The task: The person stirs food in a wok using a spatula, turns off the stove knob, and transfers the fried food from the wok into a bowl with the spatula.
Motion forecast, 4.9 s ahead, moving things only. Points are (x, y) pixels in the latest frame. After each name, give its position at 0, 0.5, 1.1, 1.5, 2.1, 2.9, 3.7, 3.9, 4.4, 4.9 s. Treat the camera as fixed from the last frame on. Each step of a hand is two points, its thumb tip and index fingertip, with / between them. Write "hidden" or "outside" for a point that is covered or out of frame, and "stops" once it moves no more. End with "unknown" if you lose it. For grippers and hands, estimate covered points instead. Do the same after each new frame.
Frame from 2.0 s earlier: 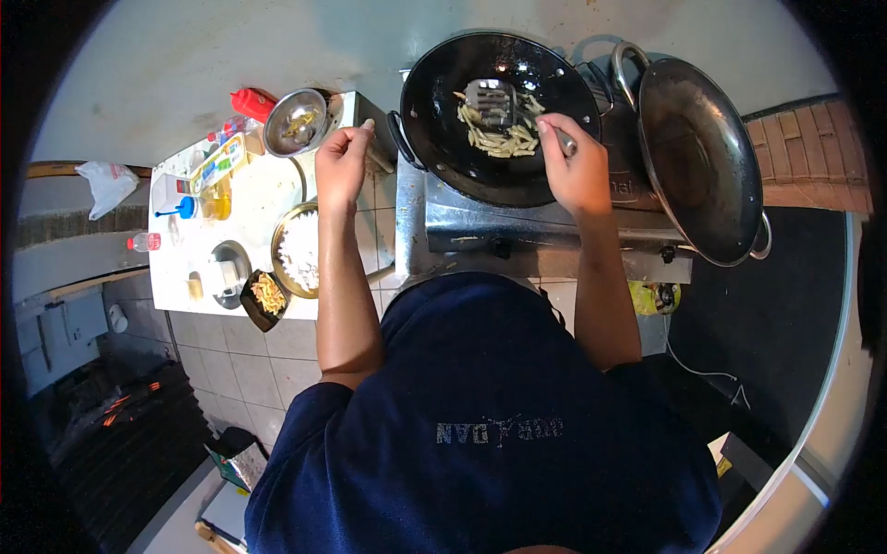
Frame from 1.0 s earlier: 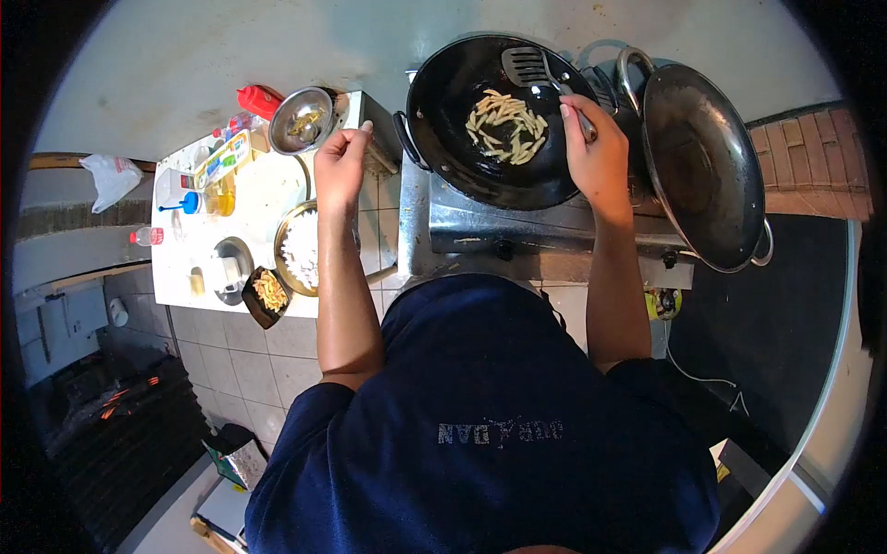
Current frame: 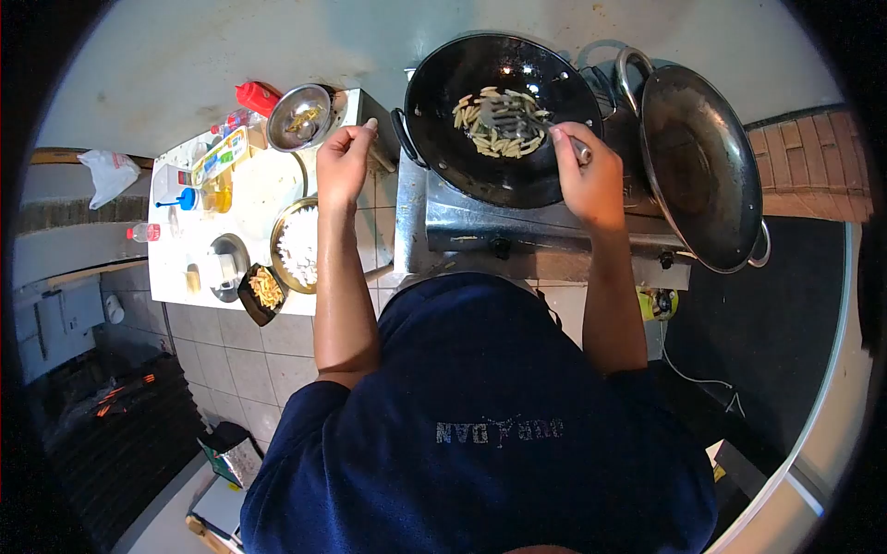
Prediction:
gray slotted spatula: (534, 122) (574, 103) (543, 121) (525, 117) (559, 113) (554, 122) (547, 129) (546, 127) (550, 120) (557, 102)
right hand: (561, 131)/(561, 127) (586, 124)/(588, 118) (568, 142)/(565, 137) (561, 148)/(558, 142) (581, 137)/(580, 130) (587, 138)/(585, 134) (582, 151)/(579, 145) (580, 157)/(579, 150) (577, 137)/(574, 133) (582, 121)/(580, 117)

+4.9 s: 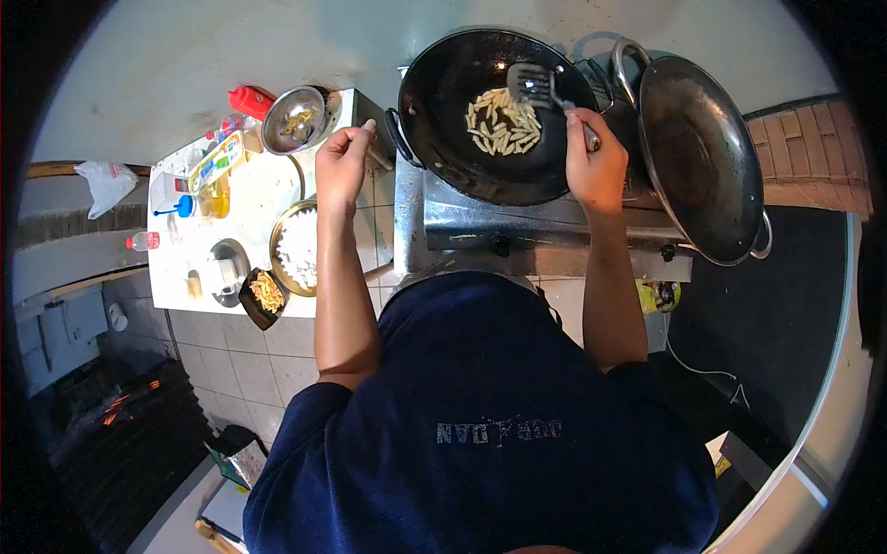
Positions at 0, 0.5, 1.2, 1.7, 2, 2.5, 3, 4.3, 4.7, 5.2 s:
gray slotted spatula: (553, 97) (553, 101) (559, 109) (561, 119) (547, 113) (524, 118) (537, 117) (541, 128) (531, 124) (530, 109)
small batch of pale fries: (503, 123) (499, 126) (495, 128) (494, 126) (497, 126) (501, 129) (498, 125) (492, 121) (480, 120) (496, 130)
right hand: (580, 115)/(578, 111) (581, 122)/(579, 119) (590, 130)/(588, 127) (587, 146)/(585, 142) (572, 145)/(569, 138) (564, 144)/(560, 139) (568, 146)/(564, 141) (581, 114)/(580, 115) (569, 124)/(562, 123) (575, 154)/(569, 145)

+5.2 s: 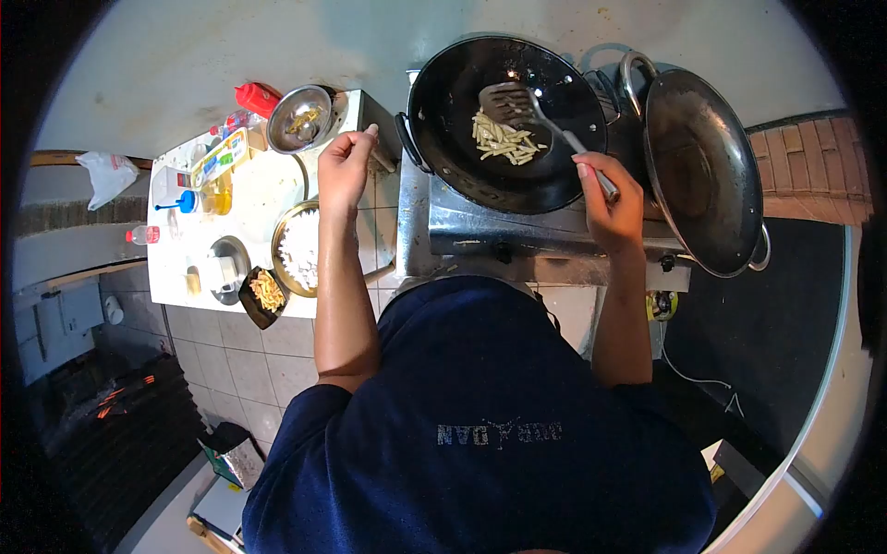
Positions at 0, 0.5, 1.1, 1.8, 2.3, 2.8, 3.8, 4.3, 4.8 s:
gray slotted spatula: (541, 119) (554, 111) (520, 125) (539, 139) (571, 119) (579, 104) (556, 124) (567, 129) (602, 142)
left hand: (373, 125)/(375, 142) (382, 131)/(384, 148) (384, 139)/(386, 154) (380, 147)/(382, 164) (390, 137)/(396, 155) (401, 175)/(409, 189) (390, 143)/(397, 163) (486, 251)/(478, 264) (497, 243)/(489, 258)
right hand: (583, 166)/(577, 157) (586, 138)/(584, 131) (554, 151)/(553, 144) (568, 174)/(569, 166) (595, 152)/(593, 144) (592, 117)/(588, 109) (586, 143)/(584, 135) (607, 151)/(602, 144) (636, 165)/(632, 154)

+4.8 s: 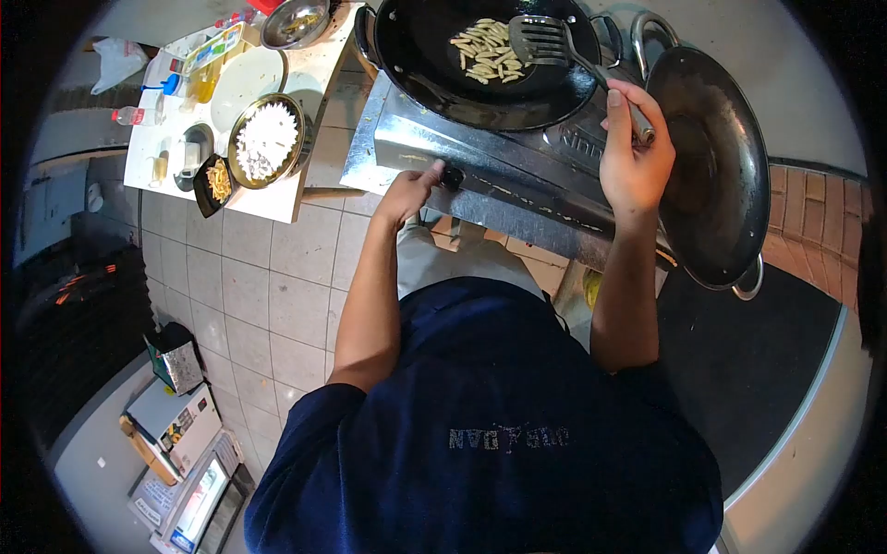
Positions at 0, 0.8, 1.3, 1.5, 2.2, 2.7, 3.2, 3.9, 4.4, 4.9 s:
gray slotted spatula: (575, 58) (534, 47) (525, 24) (536, 17) (518, 30) (544, 24) (546, 32) (526, 46) (560, 43) (567, 45)
left hand: (446, 167)/(437, 184) (375, 119)/(370, 142) (324, 51)/(329, 58) (334, 46)/(336, 47) (348, 38)/(351, 30) (350, 36)/(354, 33) (351, 36)/(355, 29) (359, 104)/(362, 118) (455, 184)/(436, 188) (443, 195)/(417, 186)
right hand: (614, 94)/(611, 82) (557, 69)/(557, 63) (550, 47)/(552, 40) (557, 33)/(557, 28) (536, 47)/(538, 41) (560, 49)/(563, 40) (568, 56)/(570, 50) (553, 74)/(555, 64) (590, 81)/(590, 71) (605, 79)/(603, 70)

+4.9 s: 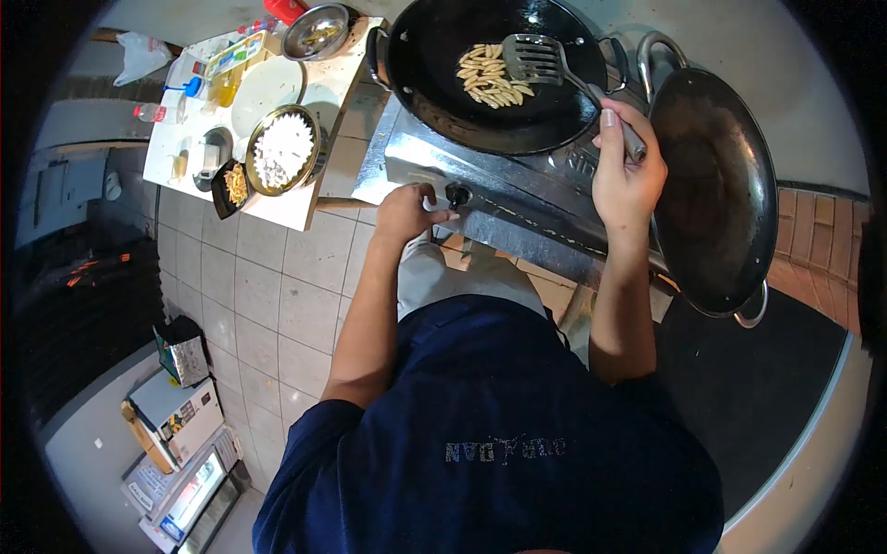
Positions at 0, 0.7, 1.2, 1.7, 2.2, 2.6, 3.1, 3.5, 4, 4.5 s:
gray slotted spatula: (570, 78) (493, 95) (455, 143) (443, 164) (535, 130) (570, 72) (522, 82) (509, 89) (487, 80) (545, 70)
dark square bowl of fries: (231, 188) (228, 190) (242, 181) (217, 198) (221, 164) (271, 108) (301, 68) (312, 43) (311, 48) (304, 61)
small batch of pale fries: (491, 76) (491, 76) (491, 76) (491, 76) (491, 76) (491, 76) (481, 77) (474, 83) (457, 81) (480, 84)
left hand: (451, 213)/(427, 203) (231, 202)/(246, 210) (239, 193)/(251, 189) (212, 220)/(218, 207) (203, 196)/(215, 192) (238, 140)/(259, 134) (259, 97)/(285, 96) (269, 67)/(295, 65) (269, 68)/(292, 66) (259, 82)/(279, 82)
right hand: (606, 113)/(605, 103) (560, 144)/(545, 135) (509, 203)/(485, 181) (503, 240)/(476, 207) (587, 171)/(583, 155) (590, 96)/(598, 87) (555, 99)/(559, 96) (552, 113)/(553, 108) (532, 106)/(534, 99) (568, 113)/(577, 97)

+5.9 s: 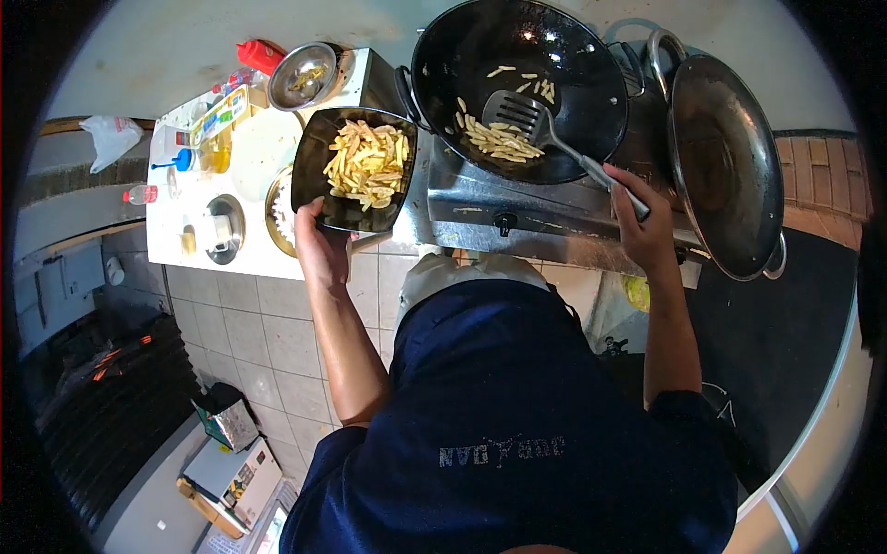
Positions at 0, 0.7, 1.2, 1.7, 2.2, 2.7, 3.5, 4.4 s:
gray slotted spatula: (556, 141) (559, 146) (564, 150) (562, 152) (559, 154) (558, 154) (557, 157) (560, 163)
dark square bowl of fries: (353, 169) (382, 195) (399, 199) (405, 203) (408, 203) (411, 203) (436, 209) (445, 210)
left hand: (313, 194)/(327, 182) (346, 223)/(353, 215) (368, 229)/(370, 217) (378, 234)/(377, 221) unknown
right hand: (615, 186)/(604, 166) (619, 189)/(610, 167) (621, 193)/(612, 168) (613, 194)/(606, 172) (609, 195)/(603, 174) (608, 199)/(602, 177) (608, 200)/(602, 179) (613, 206)/(607, 184)

